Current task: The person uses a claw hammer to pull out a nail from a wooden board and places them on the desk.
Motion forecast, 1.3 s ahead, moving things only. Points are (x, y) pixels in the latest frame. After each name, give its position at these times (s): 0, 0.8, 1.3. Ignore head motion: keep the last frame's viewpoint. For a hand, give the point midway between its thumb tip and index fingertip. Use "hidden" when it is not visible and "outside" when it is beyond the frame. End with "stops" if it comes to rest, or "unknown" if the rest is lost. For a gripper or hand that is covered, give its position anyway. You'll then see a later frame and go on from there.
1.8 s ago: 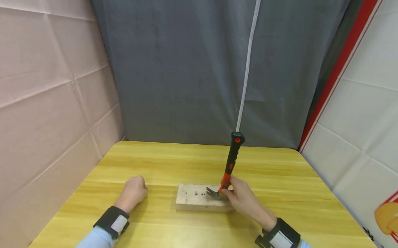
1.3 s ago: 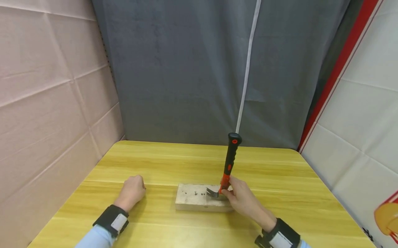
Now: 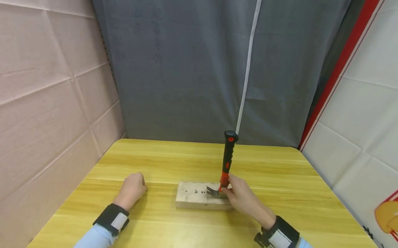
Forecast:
claw hammer with black and red handle: (226, 167) (219, 167) (213, 168)
left hand: (143, 189) (178, 186) (187, 193)

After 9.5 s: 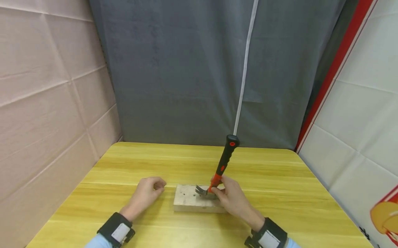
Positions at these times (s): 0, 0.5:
left hand: (165, 189) (158, 194)

